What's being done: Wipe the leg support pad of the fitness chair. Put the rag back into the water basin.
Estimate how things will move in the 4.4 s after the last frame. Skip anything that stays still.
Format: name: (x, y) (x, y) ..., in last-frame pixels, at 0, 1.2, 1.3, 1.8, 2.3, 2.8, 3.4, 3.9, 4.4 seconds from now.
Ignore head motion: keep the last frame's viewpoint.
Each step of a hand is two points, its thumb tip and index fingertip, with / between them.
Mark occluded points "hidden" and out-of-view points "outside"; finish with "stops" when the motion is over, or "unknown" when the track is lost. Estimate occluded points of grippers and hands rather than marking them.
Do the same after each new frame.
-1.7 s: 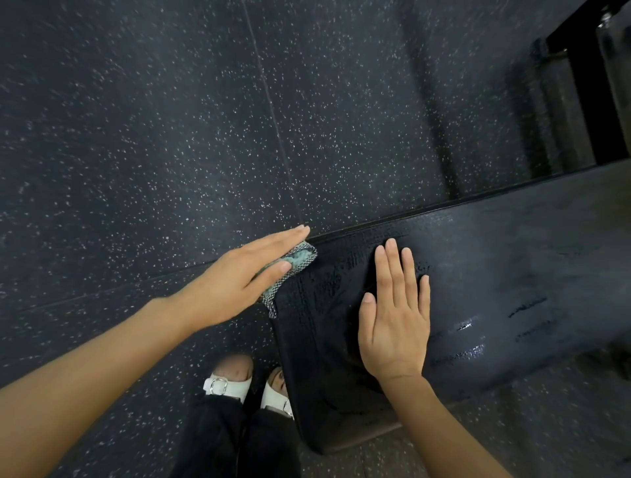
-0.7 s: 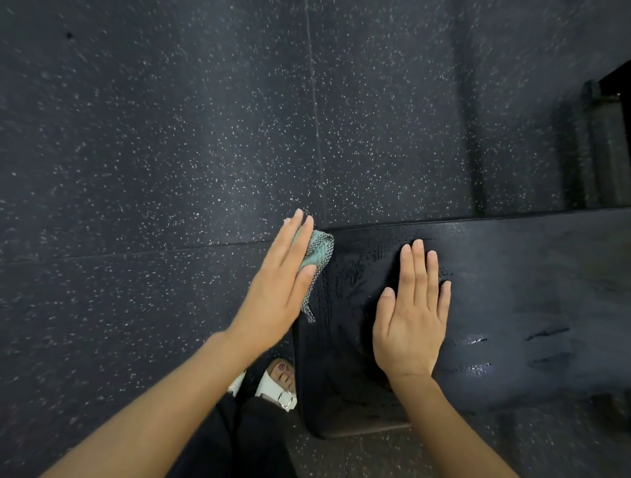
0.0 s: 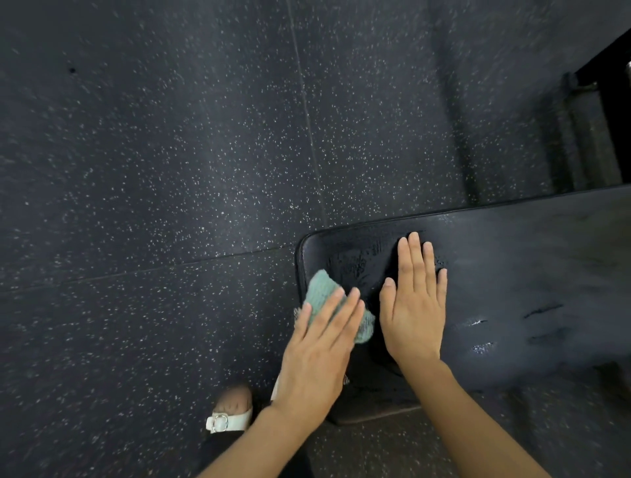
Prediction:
green knitted rag: (333, 306) outside outside hidden hidden hidden hidden hidden hidden
left hand: (343, 352)/(356, 300) (499, 419)/(534, 417) outside/(579, 464) unknown
right hand: (393, 278)/(407, 241) (497, 430)/(524, 420) (542, 477)/outside unknown

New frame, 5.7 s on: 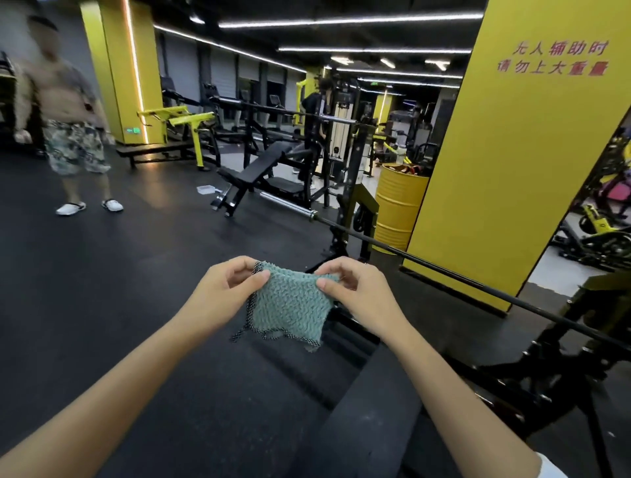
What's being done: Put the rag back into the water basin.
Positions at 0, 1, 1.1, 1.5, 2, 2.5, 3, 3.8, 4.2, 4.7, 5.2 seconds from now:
green knitted rag: (290, 304) (122, 183) (119, 177) (105, 153) (121, 139) (137, 128) (151, 124) (169, 118) (180, 118) (192, 120) (195, 124)
left hand: (267, 272)/(272, 276) (108, 171)/(111, 170) (105, 166)/(108, 164) (95, 145)/(97, 142) (114, 134)/(115, 132) (131, 123)/(131, 121) (148, 120)/(148, 119) (167, 115)/(167, 115) (179, 116)/(179, 115) (191, 118)/(192, 119) (195, 123)/(195, 122)
right hand: (316, 281)/(315, 278) (139, 175)/(137, 174) (134, 169)/(133, 168) (118, 148)/(116, 146) (131, 137)/(130, 135) (144, 126)/(143, 125) (157, 122)/(157, 121) (174, 118)/(173, 116) (184, 118)/(184, 116) (195, 119)/(195, 118) (198, 124)/(198, 122)

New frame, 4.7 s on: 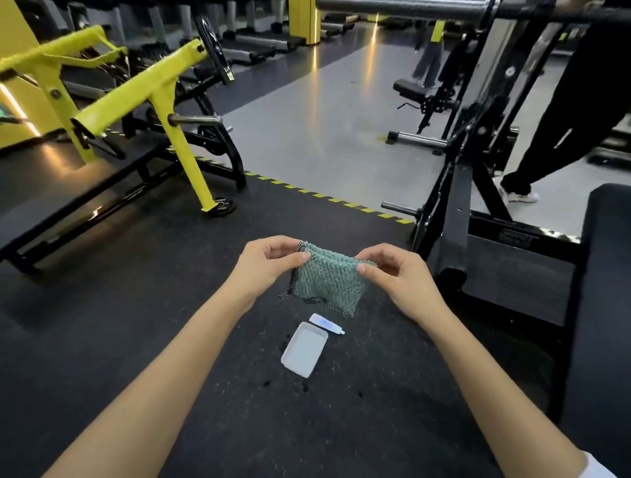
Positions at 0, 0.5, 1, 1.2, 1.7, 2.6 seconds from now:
green knitted rag: (330, 279) (296, 237) (306, 301) (304, 328) (296, 363) (294, 368)
left hand: (308, 255)/(307, 249) (287, 222)/(286, 216) (297, 292)/(298, 288) (296, 320)/(297, 316) (289, 354)/(289, 351) (290, 356)/(293, 352)
right hand: (356, 267)/(356, 263) (318, 237)/(317, 231) (319, 303)/(319, 300) (315, 329)/(315, 326) (306, 360)/(306, 358) (305, 361)/(306, 359)

